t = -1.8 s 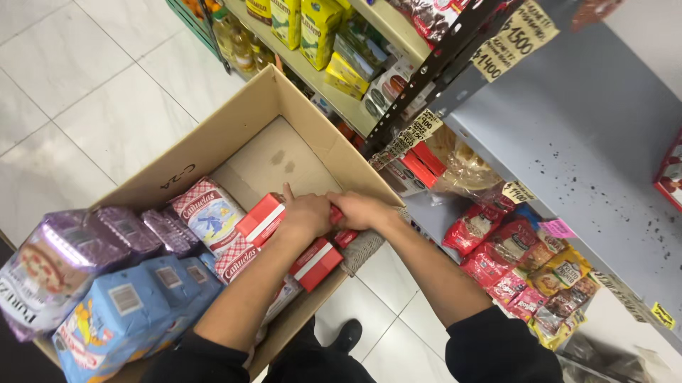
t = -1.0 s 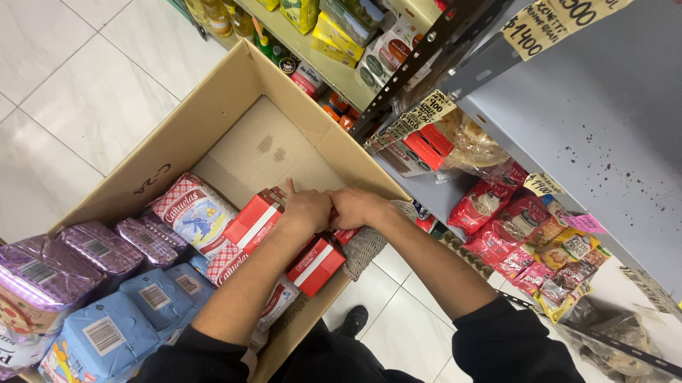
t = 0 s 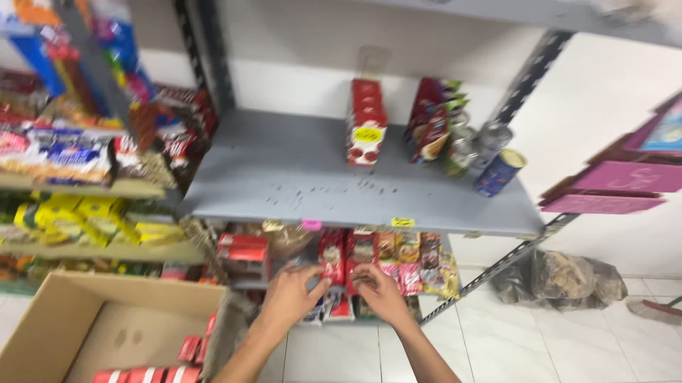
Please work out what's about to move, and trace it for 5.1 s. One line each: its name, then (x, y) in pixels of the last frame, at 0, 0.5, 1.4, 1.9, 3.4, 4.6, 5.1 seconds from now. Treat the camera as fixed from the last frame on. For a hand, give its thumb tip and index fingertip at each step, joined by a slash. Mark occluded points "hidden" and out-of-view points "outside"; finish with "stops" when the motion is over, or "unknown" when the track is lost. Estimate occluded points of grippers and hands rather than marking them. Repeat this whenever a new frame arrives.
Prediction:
red tomato puree carton: (364, 141) (362, 140) (340, 223) (161, 311) (212, 315) (208, 326) (213, 333)
left hand: (329, 279)/(324, 271) (367, 170)/(345, 145) (341, 256)/(320, 224) (158, 338)/(135, 333) (190, 324)/(196, 302) (189, 351)/(179, 347) (180, 333)/(174, 329)
right hand: (357, 284)/(352, 275) (376, 175)/(385, 146) (340, 244)/(348, 209) (155, 325)/(150, 291) (198, 332)/(217, 311) (209, 323)/(202, 310) (206, 318)/(199, 322)

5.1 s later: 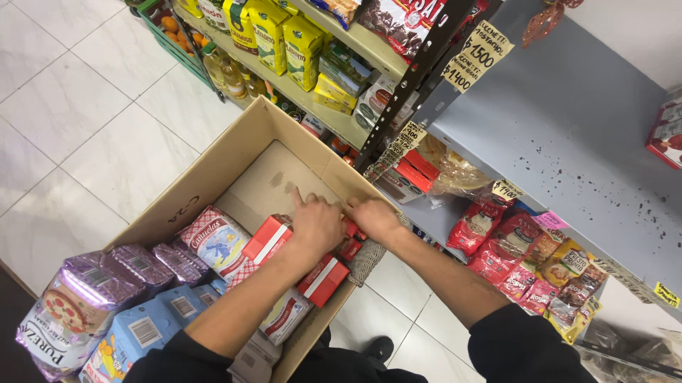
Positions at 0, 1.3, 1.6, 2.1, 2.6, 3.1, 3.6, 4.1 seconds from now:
red tomato puree carton: (350, 227) (351, 223) (349, 226) (346, 226) (377, 231) hidden hidden hidden
red tomato puree carton: (668, 138) (668, 138) (668, 138) (668, 138) (668, 138) (668, 138) outside (676, 195)
left hand: (343, 224)/(335, 212) (331, 244)/(343, 243) (329, 236)/(335, 232) (335, 242)/(328, 236) (356, 222)/(343, 212) (632, 210)/(633, 169) outside outside
right hand: (360, 218)/(351, 215) (356, 232)/(348, 208) (355, 240)/(349, 215) (355, 241)/(344, 214) (374, 234)/(374, 210) (677, 212)/outside outside outside

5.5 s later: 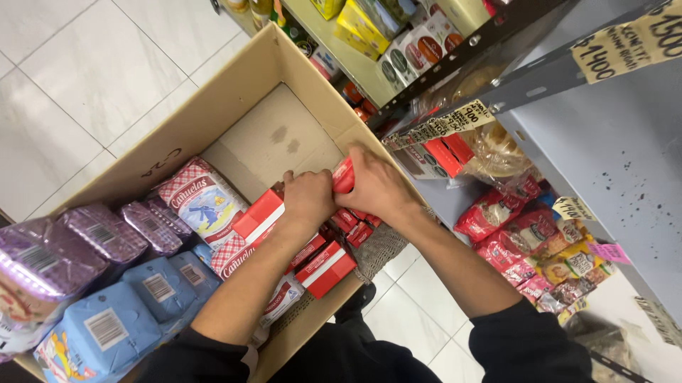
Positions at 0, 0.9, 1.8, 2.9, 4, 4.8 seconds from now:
red tomato puree carton: outside outside outside outside (495, 328) (323, 160)
left hand: (334, 195)/(325, 187) (337, 194)/(337, 194) outside outside (448, 331)/(425, 296) (319, 175)/(313, 157)
right hand: (330, 198)/(349, 151) (366, 233)/(377, 196) outside outside (458, 358)/(503, 263) (317, 180)/(330, 140)

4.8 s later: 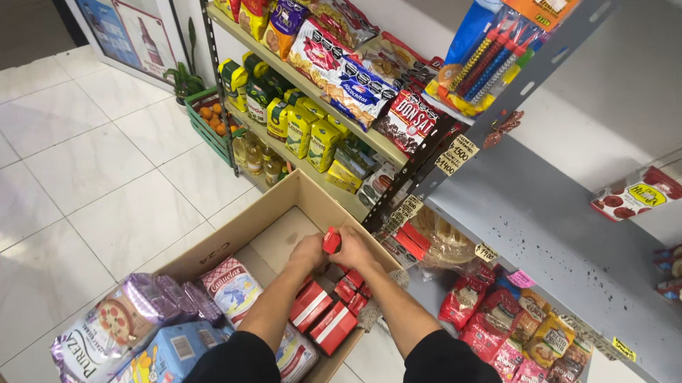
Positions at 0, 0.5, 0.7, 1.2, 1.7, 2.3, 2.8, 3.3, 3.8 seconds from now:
red tomato puree carton: (637, 195) (637, 195) (637, 195) (637, 195) (637, 195) (638, 191) (644, 217) (570, 264) (343, 213)
left hand: (329, 255)/(324, 245) (326, 259)/(328, 244) (327, 260)/(329, 247) (373, 254)/(371, 256) (587, 267)/(574, 245) (610, 218)/(598, 181) (620, 226)/(598, 201) (551, 292)/(528, 265) (340, 234)/(319, 223)
right hand: (329, 257)/(335, 231) (328, 262)/(337, 231) (331, 265)/(338, 234) (452, 309)/(457, 296) (633, 286)/(630, 277) (616, 225)/(644, 211) (615, 230)/(637, 225) (521, 289)/(553, 257) (339, 240)/(350, 196)

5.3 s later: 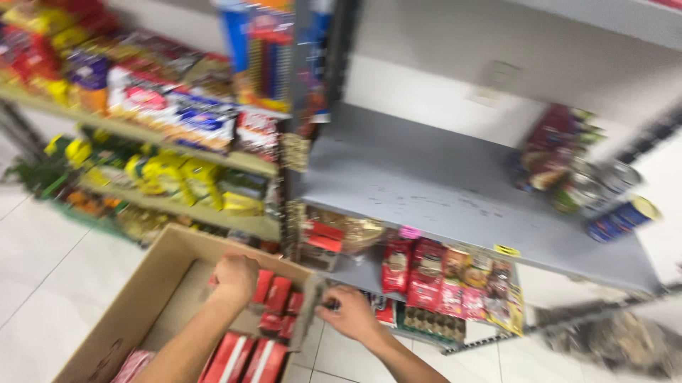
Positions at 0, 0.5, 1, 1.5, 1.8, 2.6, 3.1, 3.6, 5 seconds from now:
red and green sauce pouch: (546, 168) (546, 168) (540, 162) (527, 170) (482, 193) (234, 284) (230, 307) (224, 297) hidden
left hand: (242, 280)/(244, 277) (525, 217)/(507, 201) (531, 162)/(518, 158) (526, 168)/(525, 166) (479, 194)/(476, 188) (235, 323)/(228, 321) (260, 317)/(246, 321) (236, 317)/(232, 310) (457, 276)/(441, 283)
right hand: (316, 309)/(323, 305) (571, 200)/(574, 189) (578, 165)/(593, 148) (552, 169)/(550, 171) (510, 191)/(507, 190) (236, 279)/(225, 272) (225, 302)/(217, 305) (221, 300)/(222, 297) (493, 258)/(489, 254)

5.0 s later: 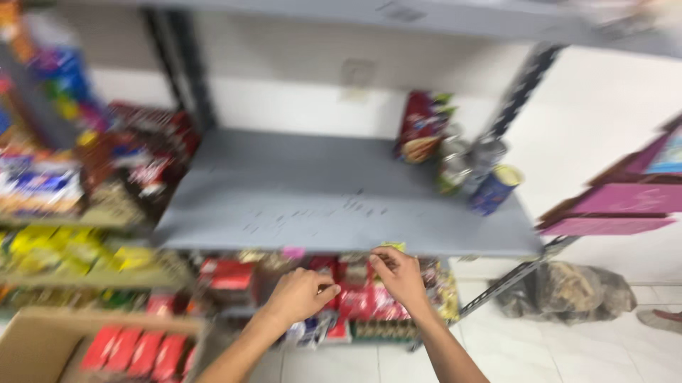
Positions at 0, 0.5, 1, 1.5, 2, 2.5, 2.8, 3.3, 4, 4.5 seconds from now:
red and purple sauce pouch: (422, 133) (431, 135) (421, 138) (396, 185) (168, 336) outside outside outside outside outside
left hand: (336, 288)/(322, 299) (425, 163)/(404, 140) (415, 143)/(397, 133) (403, 198)/(389, 191) (201, 360)/(196, 367) outside outside outside outside outside
right hand: (372, 259)/(371, 255) (451, 152)/(461, 133) (435, 139)/(444, 125) (406, 176)/(402, 169) (158, 359)/(163, 301) outside outside (138, 376)/(139, 377) outside outside

